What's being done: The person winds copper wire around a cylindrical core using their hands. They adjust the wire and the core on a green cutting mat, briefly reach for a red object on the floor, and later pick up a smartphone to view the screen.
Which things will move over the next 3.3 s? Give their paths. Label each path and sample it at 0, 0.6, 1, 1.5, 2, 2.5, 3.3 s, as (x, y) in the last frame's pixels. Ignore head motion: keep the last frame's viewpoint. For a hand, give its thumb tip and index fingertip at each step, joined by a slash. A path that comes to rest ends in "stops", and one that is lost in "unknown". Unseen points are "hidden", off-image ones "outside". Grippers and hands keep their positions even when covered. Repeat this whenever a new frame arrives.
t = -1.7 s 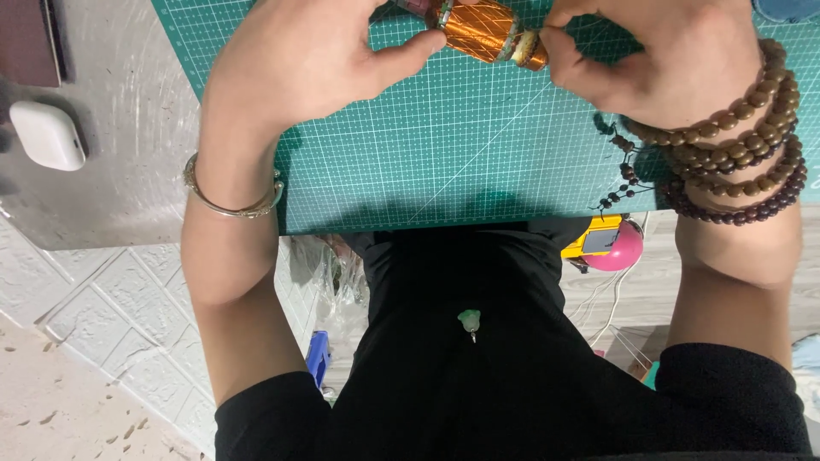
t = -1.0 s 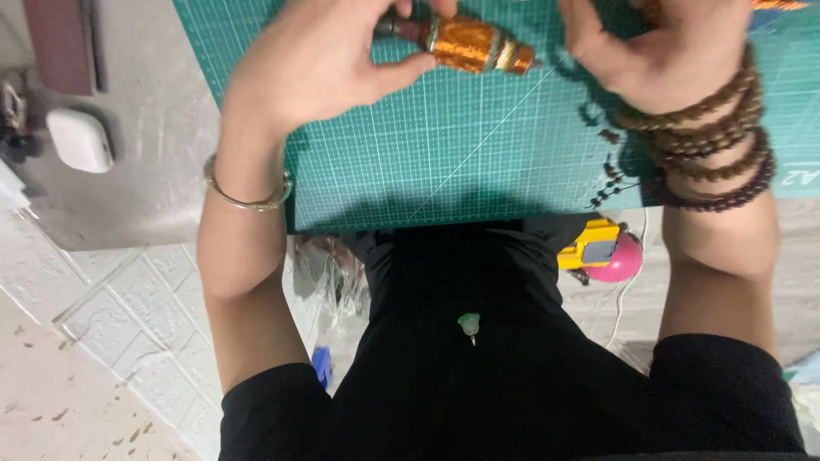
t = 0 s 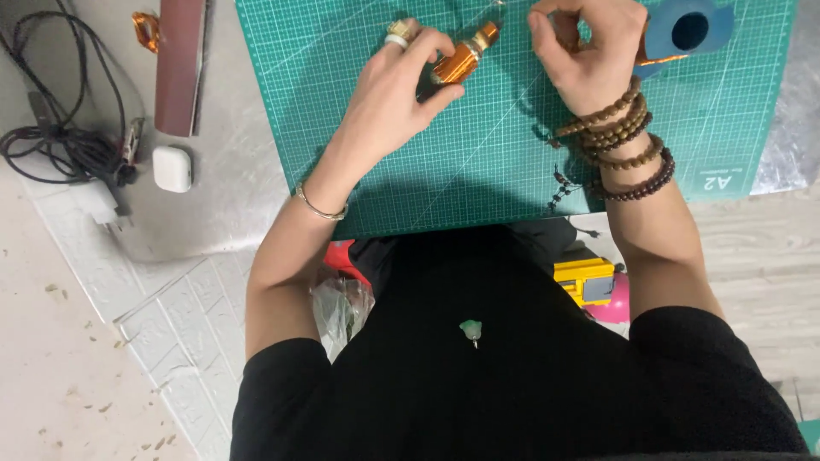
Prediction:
copper-wound cylindrical motor core: (457, 64) (468, 86) (473, 88) (477, 88) (424, 19) (443, 40) (435, 35)
thin copper wire strand: (506, 4) (510, 3) (501, 3) (493, 7) (485, 11) (481, 36) (516, 26)
left hand: (460, 92)/(448, 58) (478, 124)/(461, 59) (485, 116)/(468, 63) (489, 99)/(476, 65) (430, 29)/(441, 12) (438, 38)/(459, 12) (446, 46)/(443, 33)
right hand: (538, 29)/(538, 28) (538, 17)/(541, 26) (538, 19)/(540, 25) (536, 19)/(534, 17) (541, 25)/(542, 36) (513, 42)/(516, 46) (536, 26)/(543, 37)

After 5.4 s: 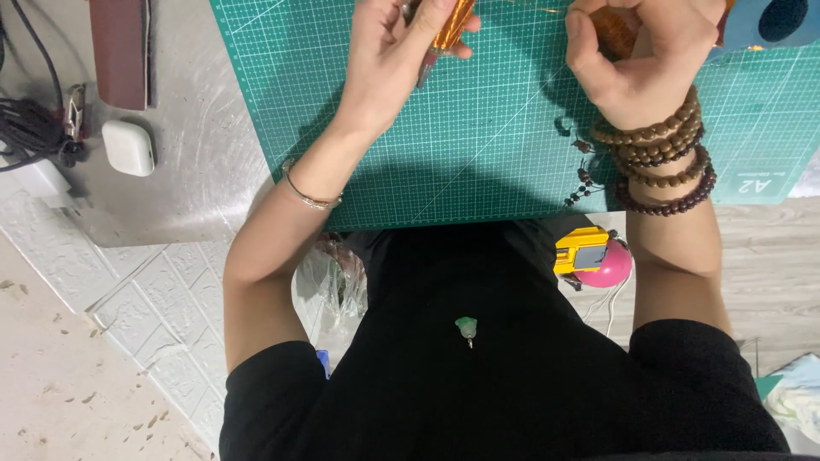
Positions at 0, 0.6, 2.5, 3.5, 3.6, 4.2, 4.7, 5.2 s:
copper-wound cylindrical motor core: (451, 22) (461, 24) (468, 34) (465, 14) (463, 19) stops
thin copper wire strand: (548, 10) (543, 20) hidden (511, 4) (509, 9) (510, 9) (505, 10) (504, 14)
left hand: outside (455, 7)/outside (471, 18)/(472, 35) (476, 15)/outside (475, 16)/outside (476, 16)/outside stops

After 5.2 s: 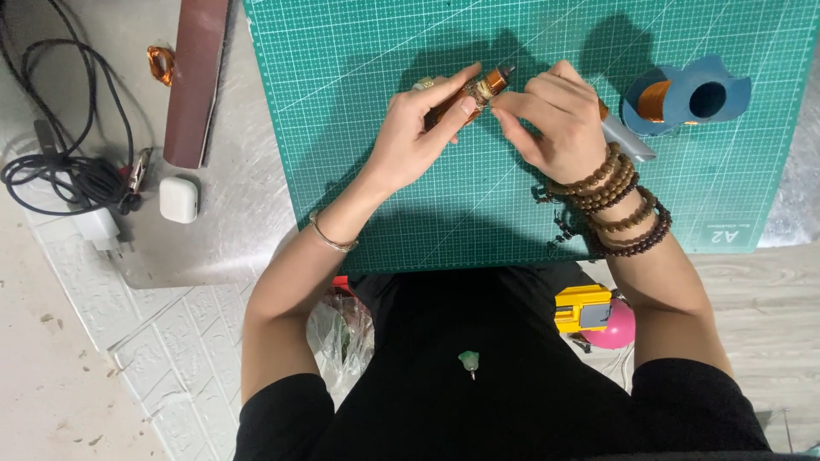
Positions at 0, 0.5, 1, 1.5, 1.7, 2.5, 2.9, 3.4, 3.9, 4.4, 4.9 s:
thin copper wire strand: (489, 102) (488, 107) (488, 104) (486, 106) (487, 104) (486, 104) (485, 105) (483, 105) (489, 108) (479, 121) (481, 121)
left hand: (471, 103)/(480, 63) (472, 108)/(481, 68) (471, 106)/(482, 71) (469, 107)/(485, 78) (470, 104)/(485, 77) (472, 106)/(489, 77) (473, 105)/(492, 89) (472, 105)/(491, 79) (457, 93)/(476, 78) (442, 81)/(463, 71) (443, 90)/(455, 73)
right hand: (498, 109)/(498, 108) (499, 113)/(494, 105) (496, 113)/(490, 104) (496, 112)/(490, 105) (498, 111)/(492, 104) (493, 110)/(493, 102) (493, 111)/(490, 101) (490, 109)/(492, 104) (494, 111)/(500, 110) (482, 127)/(495, 131) (480, 128)/(497, 132)

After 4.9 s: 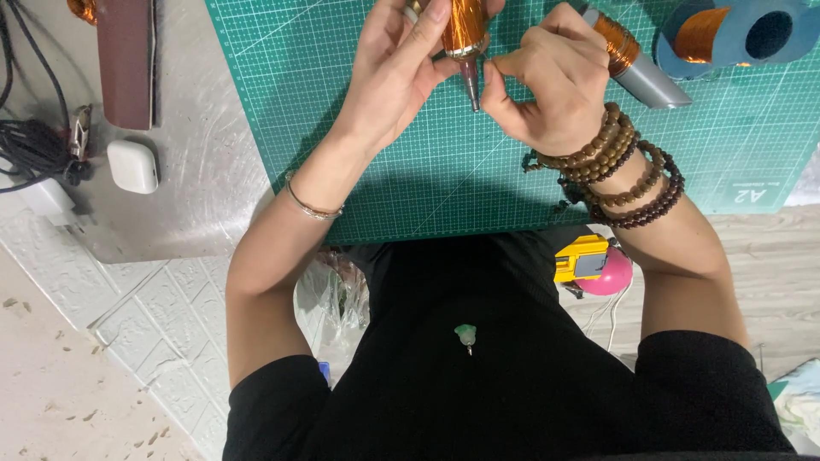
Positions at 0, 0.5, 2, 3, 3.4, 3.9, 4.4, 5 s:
copper-wound cylindrical motor core: (464, 23) (466, 21) (429, 2) (421, 7) (430, 36) (441, 47) (451, 42) (452, 46)
thin copper wire strand: (486, 58) (482, 53) (492, 33) (501, 19) (512, 14) (503, 31) (492, 41) (501, 37)
left hand: (437, 15)/outside (445, 11)/outside outside outside (424, 3)/outside (448, 21)/outside (466, 36)/outside (445, 20)/outside
right hand: (484, 68)/(504, 73) (480, 63)/(498, 74) (517, 33)/(522, 45) (534, 26)/(530, 23) (545, 16)/(538, 20) (527, 39)/(524, 34) (508, 58)/(507, 52) (524, 41)/(524, 45)

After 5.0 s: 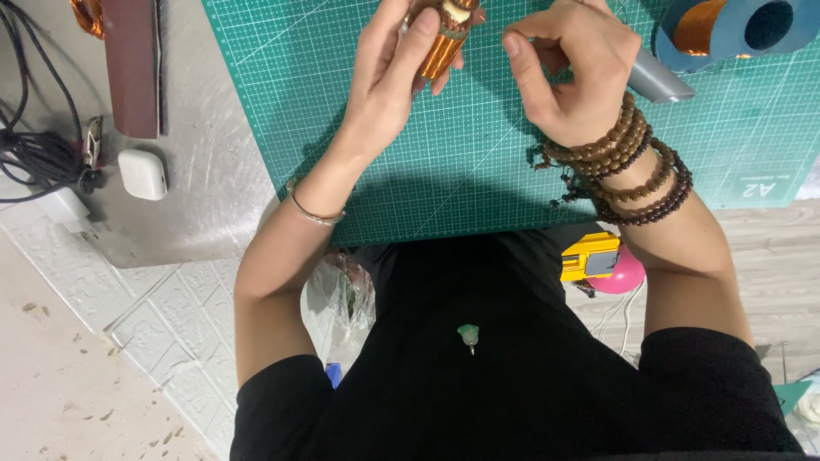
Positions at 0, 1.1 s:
copper-wound cylindrical motor core: (441, 49) (417, 39)
thin copper wire strand: (491, 37) (465, 49)
left hand: (432, 24)/outside (404, 1)/outside
right hand: (514, 41)/(514, 45) (484, 58)/(485, 51)

